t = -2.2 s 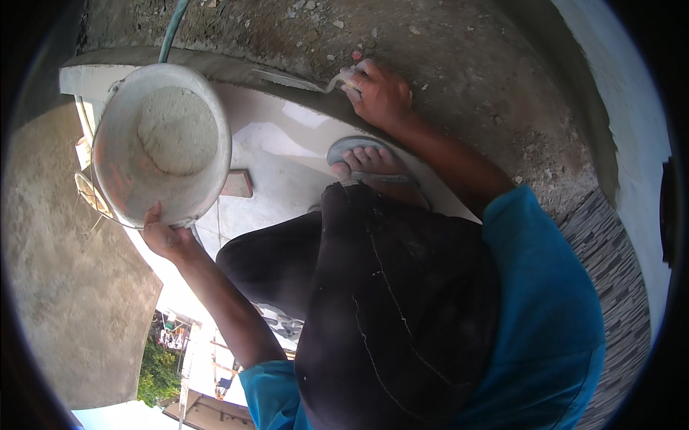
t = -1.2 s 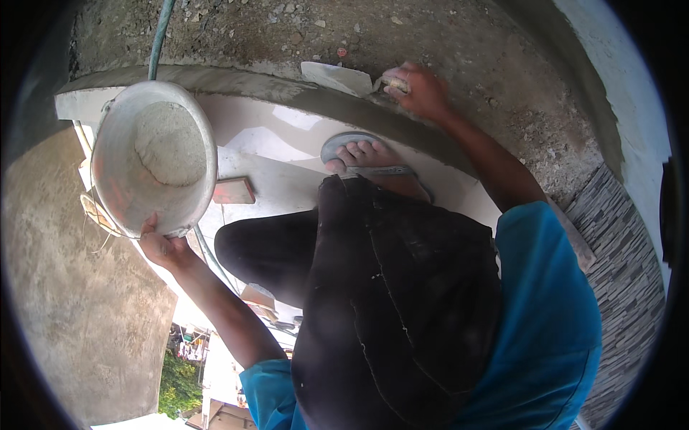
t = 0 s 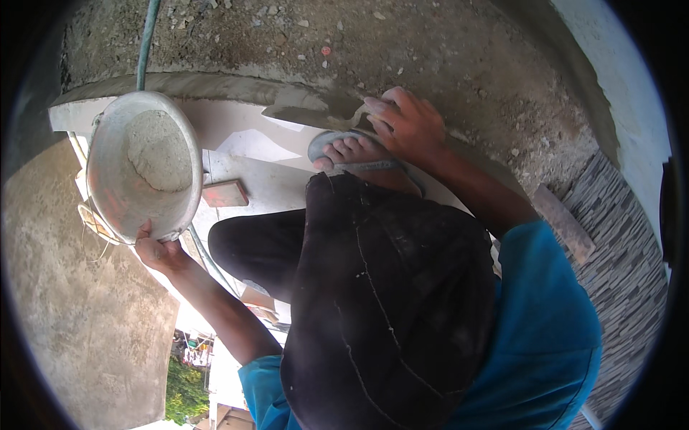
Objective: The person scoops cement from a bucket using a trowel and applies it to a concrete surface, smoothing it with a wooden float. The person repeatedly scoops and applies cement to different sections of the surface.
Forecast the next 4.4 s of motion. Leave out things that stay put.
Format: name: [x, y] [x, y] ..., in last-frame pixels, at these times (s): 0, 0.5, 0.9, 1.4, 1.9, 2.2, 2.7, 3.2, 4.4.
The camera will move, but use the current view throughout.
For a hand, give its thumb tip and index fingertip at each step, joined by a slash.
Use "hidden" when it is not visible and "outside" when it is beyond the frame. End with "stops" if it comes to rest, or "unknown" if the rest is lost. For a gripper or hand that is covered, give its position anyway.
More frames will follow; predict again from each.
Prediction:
metal trowel with wooden handle: [323, 116] [317, 81] [305, 100] [342, 91] [348, 106] [350, 112] [355, 126] [294, 78] [305, 83]
right hand: [376, 123]/[369, 106] [358, 83]/[356, 68] [352, 100]/[346, 85] [386, 98]/[383, 80] [394, 113]/[391, 99] [398, 122]/[392, 107] [409, 138]/[402, 122] [340, 82]/[338, 65] [351, 87]/[349, 71]

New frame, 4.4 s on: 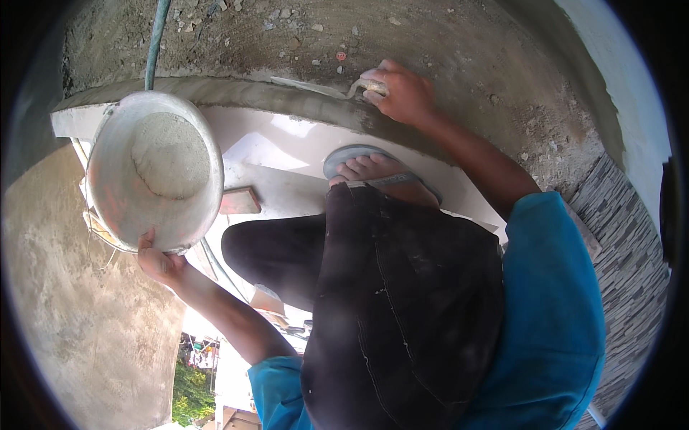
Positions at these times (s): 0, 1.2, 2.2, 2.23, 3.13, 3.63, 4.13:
cement-coated bucket: [155, 173] [200, 171] [198, 172] [201, 165] [191, 152] [220, 199] [256, 201]
metal trowel with wooden handle: [321, 89] [297, 122] [265, 129] [279, 124] [475, 88] [413, 89] [400, 102]
left hand: [152, 230]/[143, 223] [194, 235]/[167, 215] [180, 220]/[145, 193] [180, 218]/[144, 191] [173, 216]/[143, 202] [214, 274]/[198, 257] [258, 268]/[240, 252]
right hand: [368, 94]/[365, 77] [373, 125]/[360, 95] [338, 167]/[338, 127] [349, 171]/[352, 130] [498, 141]/[500, 119] [450, 109]/[448, 92] [436, 110]/[433, 97]

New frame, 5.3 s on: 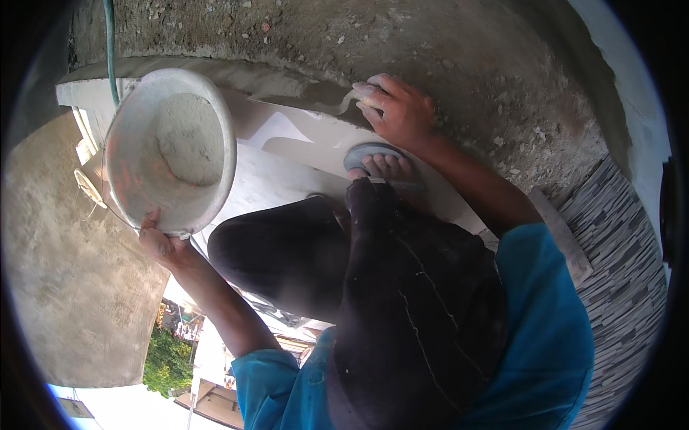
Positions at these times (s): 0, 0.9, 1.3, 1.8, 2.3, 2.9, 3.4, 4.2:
cement-coated bucket: [171, 154] [168, 147] [167, 144] [177, 146] [202, 139] [191, 143] [177, 140] [169, 144]
metal trowel with wooden handle: [312, 106] [351, 98] [343, 108] [362, 99] [233, 112] [236, 114] [402, 85] [385, 99]
left hand: [155, 210]/[149, 199] [151, 206]/[148, 193] [148, 204]/[144, 190] [153, 205]/[142, 190] [191, 195]/[166, 171] [176, 195]/[155, 173] [149, 199]/[140, 186] [145, 204]/[145, 191]
right hand: [365, 107]/[359, 90] [398, 110]/[393, 93] [392, 116]/[385, 100] [416, 118]/[415, 94] [291, 105]/[283, 86] [298, 115]/[295, 95] [442, 106]/[440, 90] [423, 109]/[422, 96]

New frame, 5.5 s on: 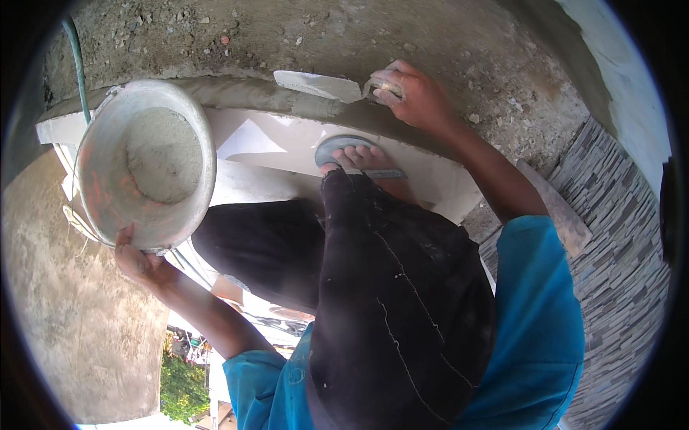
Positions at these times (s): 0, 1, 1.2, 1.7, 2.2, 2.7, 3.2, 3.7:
metal trowel with wooden handle: [332, 87] [283, 92] [287, 101] [306, 118] [326, 91] [309, 115] [337, 89] [334, 107]
right hand: [378, 94]/[375, 79] [326, 87]/[320, 75] [332, 95]/[324, 82] [360, 113]/[353, 98] [368, 91]/[364, 77] [362, 110]/[355, 98] [380, 93]/[377, 78] [379, 107]/[375, 93]

